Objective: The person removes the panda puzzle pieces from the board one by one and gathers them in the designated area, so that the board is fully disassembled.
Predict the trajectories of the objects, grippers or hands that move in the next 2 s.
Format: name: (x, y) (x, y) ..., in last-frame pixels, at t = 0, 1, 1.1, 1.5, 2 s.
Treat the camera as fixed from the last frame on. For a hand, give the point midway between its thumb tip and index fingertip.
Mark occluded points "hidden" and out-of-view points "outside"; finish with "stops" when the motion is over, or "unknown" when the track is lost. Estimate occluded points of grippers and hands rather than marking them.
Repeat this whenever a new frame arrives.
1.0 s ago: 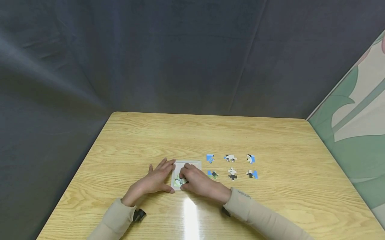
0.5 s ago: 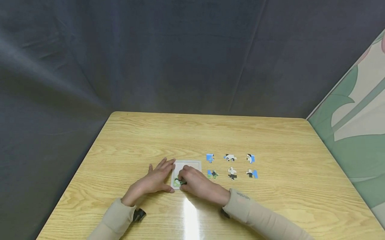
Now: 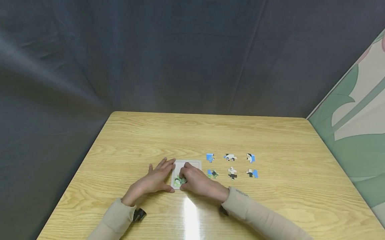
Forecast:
green leafy corner puzzle piece: (179, 181) (178, 181) (178, 181) (178, 181) (183, 174)
right hand: (185, 184) (183, 182) (183, 182) (183, 182) (189, 175)

